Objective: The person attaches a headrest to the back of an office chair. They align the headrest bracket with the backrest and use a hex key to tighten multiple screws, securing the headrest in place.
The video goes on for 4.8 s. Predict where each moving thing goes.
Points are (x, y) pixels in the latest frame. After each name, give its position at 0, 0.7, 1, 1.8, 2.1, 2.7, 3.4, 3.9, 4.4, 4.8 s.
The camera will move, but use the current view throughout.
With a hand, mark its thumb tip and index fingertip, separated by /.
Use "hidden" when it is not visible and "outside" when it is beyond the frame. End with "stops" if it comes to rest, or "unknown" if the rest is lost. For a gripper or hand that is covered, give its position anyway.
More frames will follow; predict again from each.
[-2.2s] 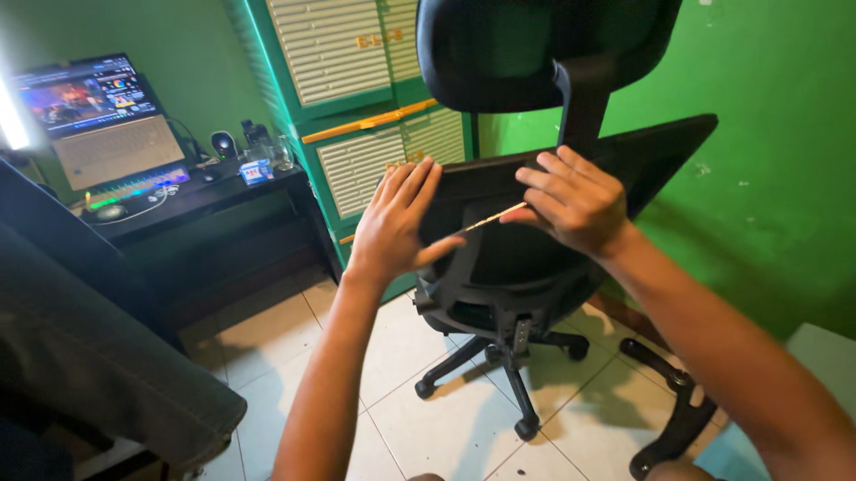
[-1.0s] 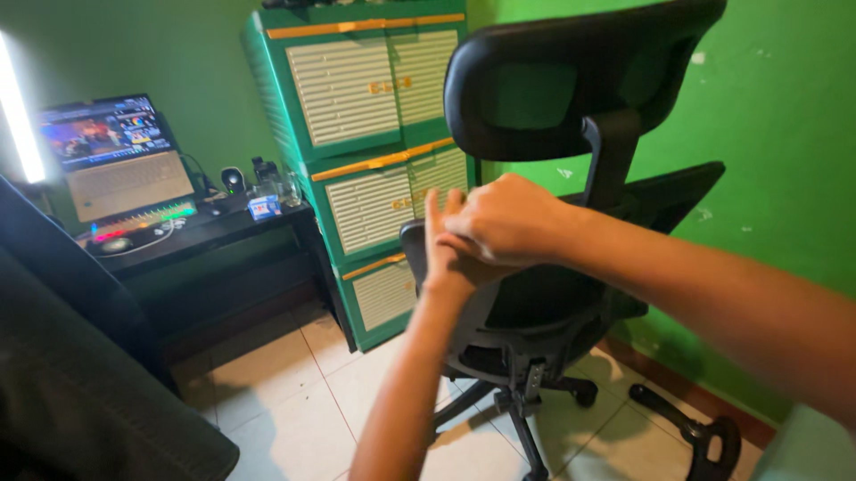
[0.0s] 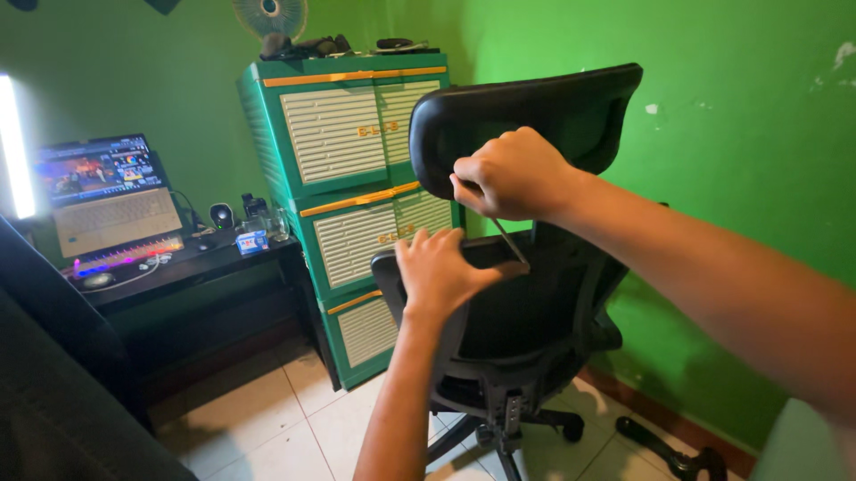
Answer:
metal hex key: (503, 232) (524, 229) (545, 213) (584, 219) (577, 228) (582, 228) (585, 243) (584, 244) (584, 248) (589, 250)
left hand: (524, 277)/(466, 249) (547, 265)/(500, 242) (546, 262)/(500, 241) (553, 261)/(497, 248) (549, 262)/(494, 246) (545, 263)/(492, 244) (548, 262)/(493, 239) (543, 261)/(499, 223) (547, 256)/(498, 224) (554, 255)/(501, 225)
right hand: (454, 188)/(482, 190) (493, 216)/(518, 179) (531, 204)/(555, 159) (589, 214)/(624, 179) (604, 174)/(619, 186) (568, 232)/(624, 209) (571, 247)/(624, 232) (572, 246)/(622, 237) (573, 247)/(618, 250) (581, 253)/(617, 256)

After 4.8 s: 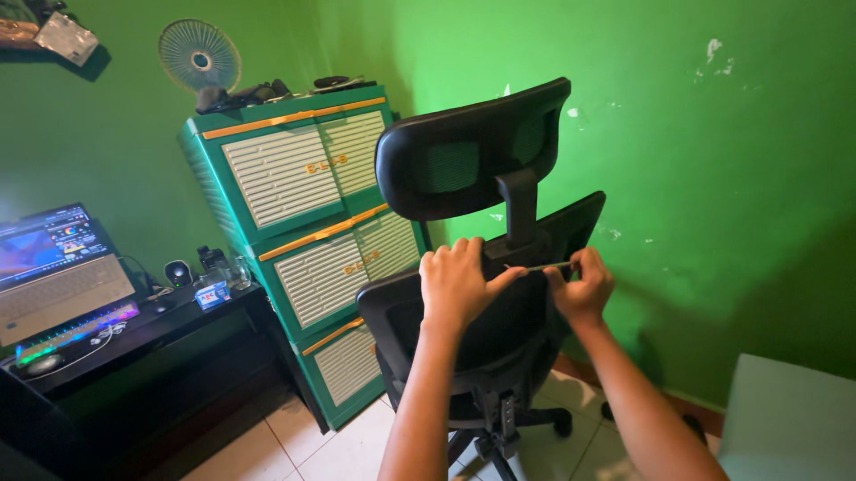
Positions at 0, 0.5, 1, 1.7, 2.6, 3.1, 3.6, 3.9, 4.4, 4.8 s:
black office chair with headrest: (500, 315) (500, 310) (494, 331) (500, 336) (495, 329) (487, 324) (488, 324) (487, 323) (493, 317) (508, 311)
metal hex key: (551, 266) (544, 266) (542, 280) (544, 288) (533, 301) (518, 302) (514, 303) (513, 302) (524, 304) (527, 302)
left hand: (523, 271)/(475, 252) (528, 270)/(478, 254) (534, 276)/(484, 256) (531, 284)/(489, 264) (499, 287)/(483, 265) (495, 285)/(480, 263) (495, 286)/(480, 266) (494, 286)/(479, 266) (495, 287)/(481, 266) (499, 287)/(487, 256)
right hand: (545, 268)/(575, 269) (539, 270)/(561, 265) (546, 279)/(559, 293) (547, 293)/(545, 312) (538, 309)/(534, 344) (520, 309)/(507, 346) (517, 309)/(497, 343) (516, 309)/(496, 344) (523, 312)/(512, 347) (532, 319)/(524, 350)

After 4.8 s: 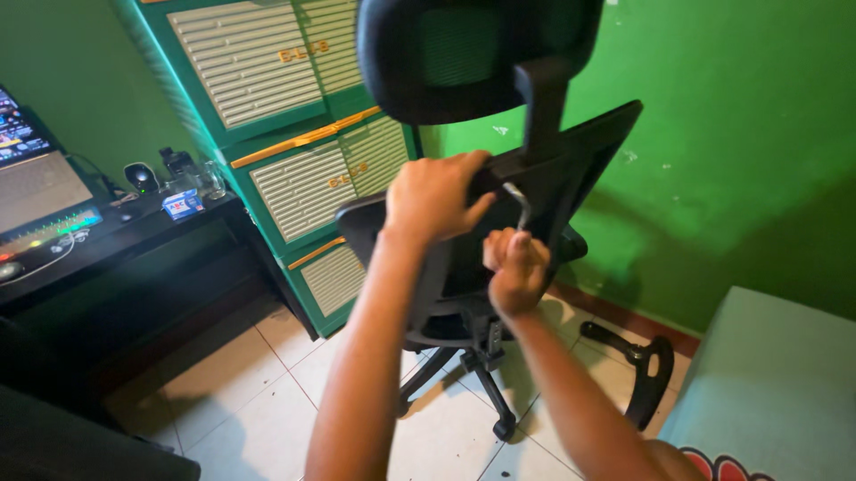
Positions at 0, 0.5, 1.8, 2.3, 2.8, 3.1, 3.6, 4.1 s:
black office chair with headrest: (498, 230) (476, 245) (469, 254) (471, 255) (475, 255) stops
metal hex key: (522, 220) (533, 220) (524, 203) (522, 217) (527, 210) (527, 191) (533, 187) (540, 209)
left hand: (490, 200)/(480, 159) (497, 232)/(432, 190) (497, 223)/(433, 201) (498, 223)/(432, 202) (500, 226)/(436, 206) (500, 220)/(440, 201) (503, 215)/(442, 199) (509, 215)/(451, 196)
right hand: (525, 242)/(510, 273) (545, 228)/(587, 232) (537, 211)/(576, 193) (530, 229)/(571, 235) (543, 221)/(582, 206) (541, 203)/(568, 171) (541, 196)/(586, 167) (543, 216)/(584, 227)

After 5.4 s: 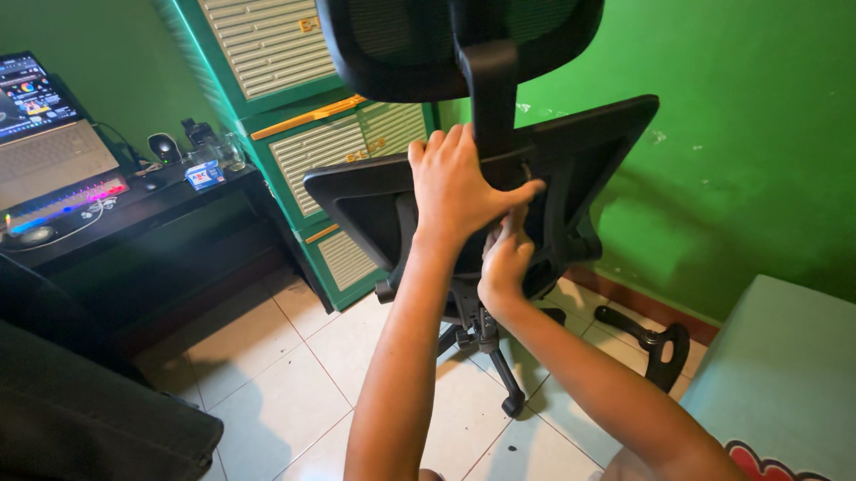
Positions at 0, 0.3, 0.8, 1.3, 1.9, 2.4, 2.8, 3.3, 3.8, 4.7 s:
black office chair with headrest: (487, 220) (491, 219) (498, 220) (499, 210) (502, 203) (499, 202) (497, 205) (491, 209) (488, 203) (501, 206)
metal hex key: (520, 203) (526, 195) (531, 196) (532, 196) (533, 178) (526, 174) (511, 189) (484, 194) (464, 200) hidden
left hand: (538, 192)/(481, 138) (536, 210)/(476, 131) (530, 206)/(481, 142) (481, 181)/(435, 140) (481, 158)/(438, 154) (480, 178)/(448, 134) (451, 227)/(448, 124) (452, 216)/(446, 125) (456, 208)/(424, 132) (468, 158)/(445, 142)
right hand: (518, 205)/(502, 235) (526, 220)/(506, 236) (522, 220)/(503, 249) (529, 218)/(508, 247) (519, 195)/(481, 216) (515, 184)/(479, 186) (515, 180)/(479, 181) (475, 208)/(494, 194) (460, 207)/(482, 193) (469, 155)/(499, 152)

